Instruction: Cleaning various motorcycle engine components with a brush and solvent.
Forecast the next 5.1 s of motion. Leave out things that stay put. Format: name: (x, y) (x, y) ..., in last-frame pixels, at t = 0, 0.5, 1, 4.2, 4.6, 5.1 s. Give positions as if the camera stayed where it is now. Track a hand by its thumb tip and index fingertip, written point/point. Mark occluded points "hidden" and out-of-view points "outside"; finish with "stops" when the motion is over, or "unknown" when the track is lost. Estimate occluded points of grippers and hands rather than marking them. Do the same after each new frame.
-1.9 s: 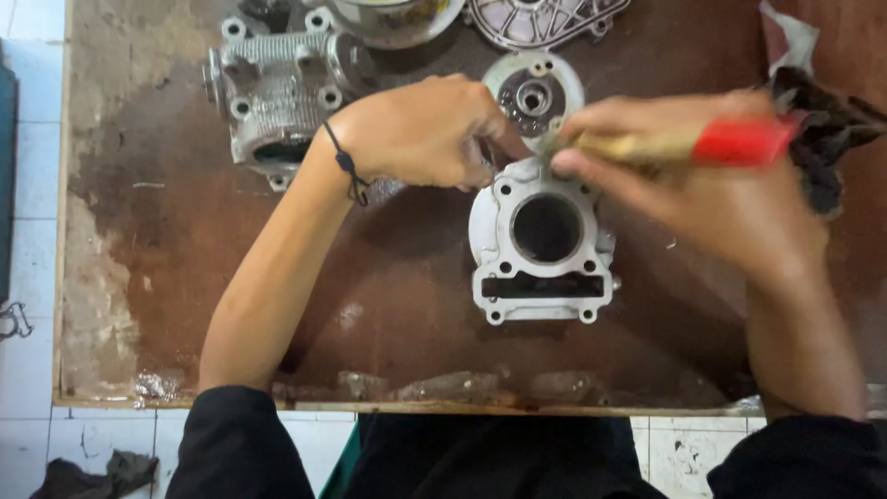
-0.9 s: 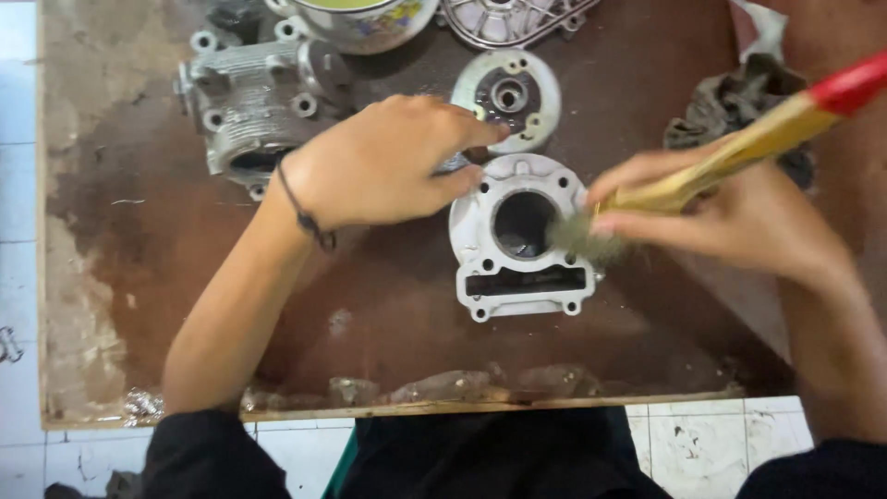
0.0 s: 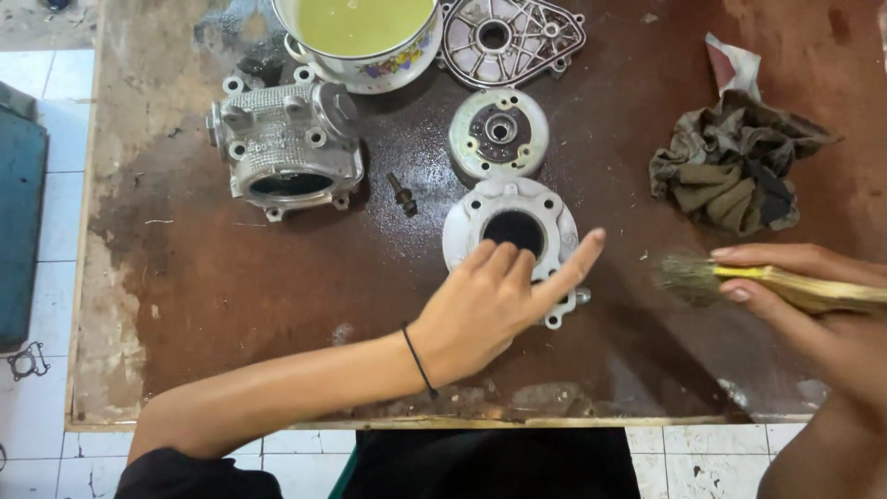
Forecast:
wooden paintbrush with red tip: (801, 290) (864, 293) outside hidden hidden (565, 89)
finned engine cylinder block: (511, 244) (702, 169) (658, 38) (610, 93) stops
ribbed metal gearbox cover: (507, 39) (507, 39) (507, 39) (487, 265) (499, 266) (494, 269)
left hand: (524, 291)/(592, 226) (684, 227)/outside (639, 106)/outside (435, 317)/(456, 284) (432, 310)/(440, 283) (431, 318)/(419, 288)

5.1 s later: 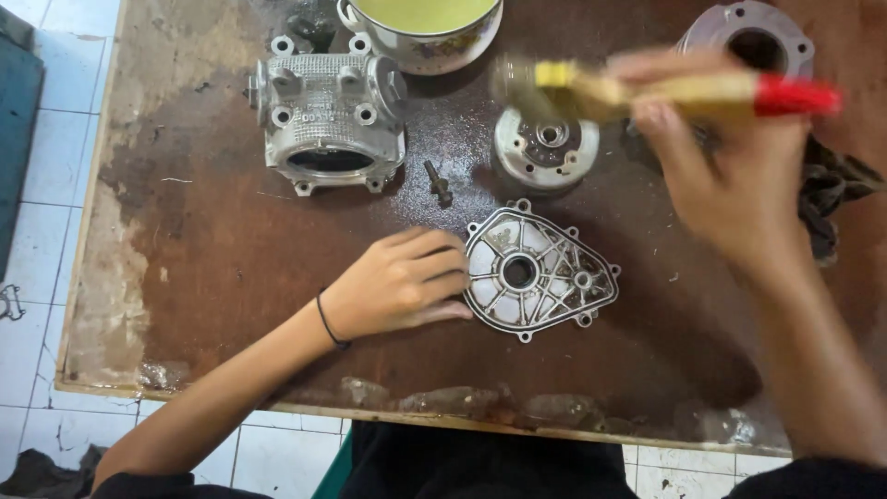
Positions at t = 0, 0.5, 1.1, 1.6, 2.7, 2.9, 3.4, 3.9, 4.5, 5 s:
wooden paintbrush with red tip: (665, 94) (577, 211) (534, 304) (508, 301) (566, 201) (531, 232) (555, 194) (526, 277) (562, 180) (540, 252)
left hand: (465, 316)/(456, 284) (488, 334)/(493, 224) (485, 325)/(485, 211) (482, 328)/(473, 200) (481, 327)/(477, 206) (481, 326)/(477, 204) (483, 329)/(477, 205) (481, 326)/(473, 201) stops
right hand: (643, 97)/(633, 87) (545, 248)/(536, 230) (524, 288)/(507, 268) (499, 300)/(498, 284) (530, 221)/(530, 205) (508, 266)/(505, 253) (526, 214)/(521, 207) (512, 275)/(504, 261) (531, 205)/(529, 190) (520, 243)/(510, 235)

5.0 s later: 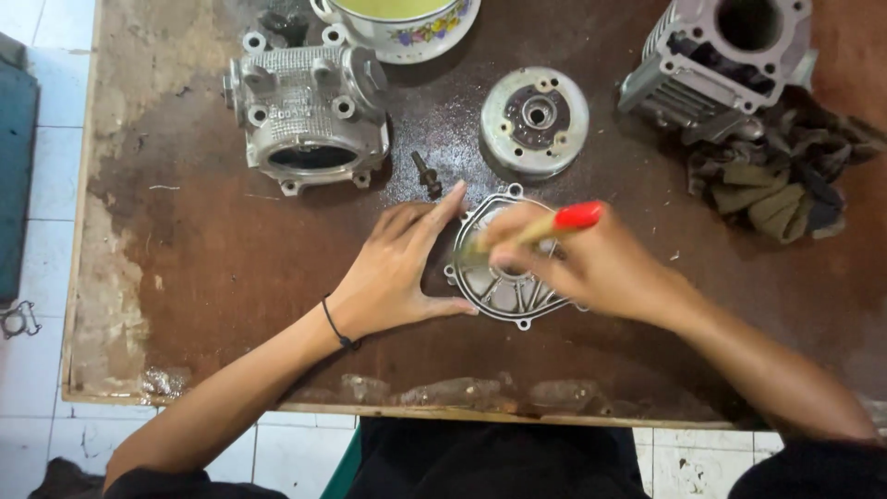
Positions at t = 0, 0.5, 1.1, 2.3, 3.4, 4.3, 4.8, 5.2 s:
wooden paintbrush with red tip: (529, 234) (501, 230) (512, 275) (583, 224) (576, 279) (567, 264) (595, 280) (583, 264)
left hand: (476, 309)/(455, 177) (470, 306)/(456, 178) (470, 309)/(452, 175) (472, 312)/(463, 189) (469, 308)/(467, 191) (473, 310)/(466, 192) (471, 310)/(466, 195) (472, 308)/(481, 219)
right hand: (507, 225)/(499, 218) (486, 259)/(480, 246) (499, 258)/(475, 243) (549, 260)/(526, 239) (548, 277)/(524, 265) (553, 278)/(528, 270) (561, 311)/(546, 315) (530, 297)/(506, 274)

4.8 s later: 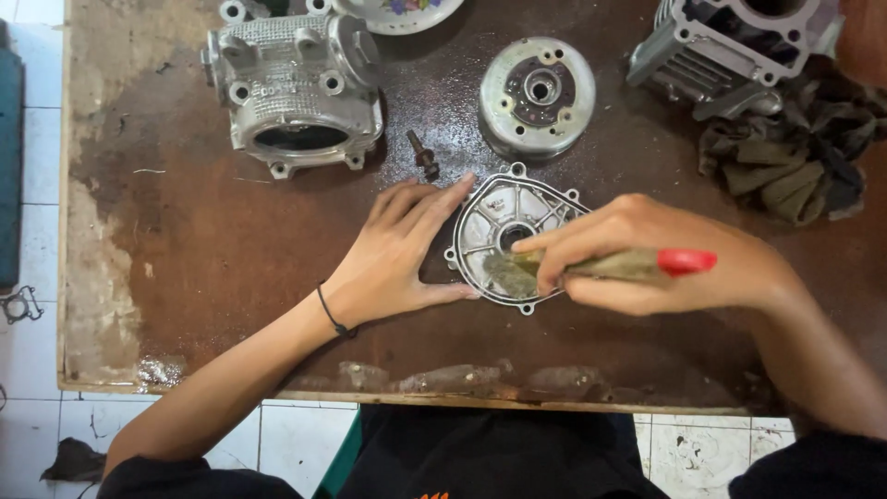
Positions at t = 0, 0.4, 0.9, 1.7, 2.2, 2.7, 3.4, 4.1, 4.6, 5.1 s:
wooden paintbrush with red tip: (603, 266) (590, 250) (519, 344) (574, 305) (516, 353) (561, 260) (582, 271) (606, 230) (568, 308) (542, 351)
left hand: (471, 298)/(464, 177) (472, 296)/(480, 202) (467, 294)/(479, 205) (468, 293)/(478, 205) (471, 293)/(481, 205) stops
right hand: (566, 299)/(550, 303) (533, 286)/(508, 260) (504, 345)/(489, 316) (533, 314)/(514, 296) (500, 330)/(489, 302) (539, 290)/(521, 277) (545, 298)/(525, 288) (566, 273)/(544, 262) (542, 302)/(522, 285) (528, 342)/(497, 326)

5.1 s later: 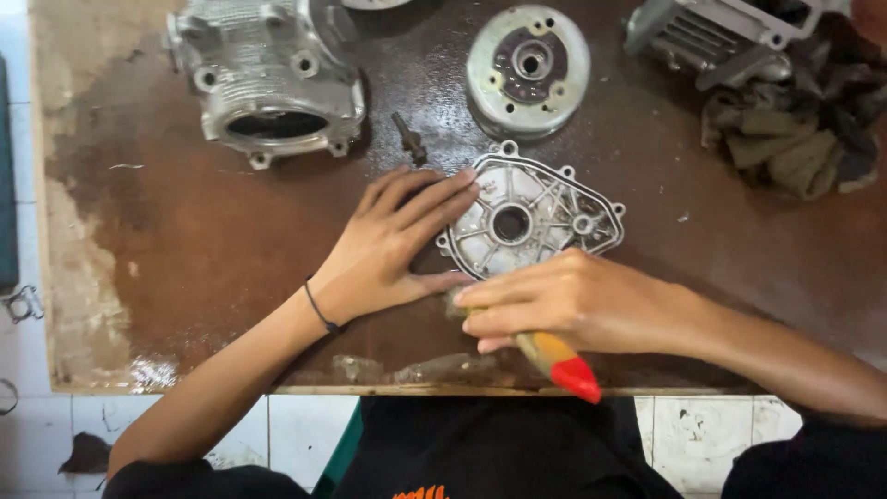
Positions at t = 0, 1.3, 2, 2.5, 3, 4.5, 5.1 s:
wooden paintbrush with red tip: (534, 344) (573, 317) (695, 256) (626, 207) (593, 279) (599, 303) (590, 323)
left hand: (466, 284)/(475, 190) (463, 282)/(469, 187) (465, 283)/(467, 192) (470, 284)/(477, 193) (470, 282)/(477, 193) (469, 305)/(452, 238) (475, 305)/(475, 183)
right hand: (519, 334)/(487, 318) (560, 319)/(513, 302) (635, 278)/(610, 266) (584, 224)/(572, 223) (555, 275)/(571, 267) (556, 313)/(546, 304) (559, 304)/(556, 297)

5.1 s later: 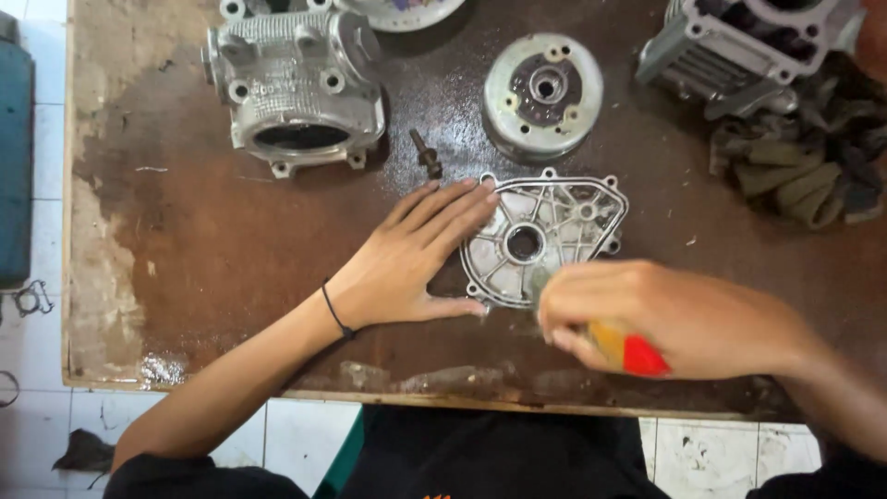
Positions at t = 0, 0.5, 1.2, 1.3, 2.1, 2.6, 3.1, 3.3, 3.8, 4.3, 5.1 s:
wooden paintbrush with red tip: (601, 333) (664, 218) (653, 199) (649, 205) (647, 330) (678, 228) (668, 249) (689, 176) (682, 211) (667, 176) (685, 164)
ribbed metal gearbox cover: (538, 236) (544, 224) (539, 217) (533, 224) (523, 254) stops
left hand: (485, 312)/(489, 191) (488, 311)/(494, 191) (489, 305)/(496, 184) (491, 307)/(499, 185) (484, 310)/(489, 195) (484, 328)/(490, 202) (481, 323)/(492, 211) stops
right hand: (571, 312)/(568, 305) (604, 259)/(598, 258) (601, 239)/(588, 236) (602, 216)/(594, 220) (593, 333)/(589, 328) (604, 271)/(608, 279) (608, 256)/(611, 272) (616, 194)/(610, 221) (614, 233)/(626, 260) (606, 178)/(607, 198) (620, 160)/(635, 208)

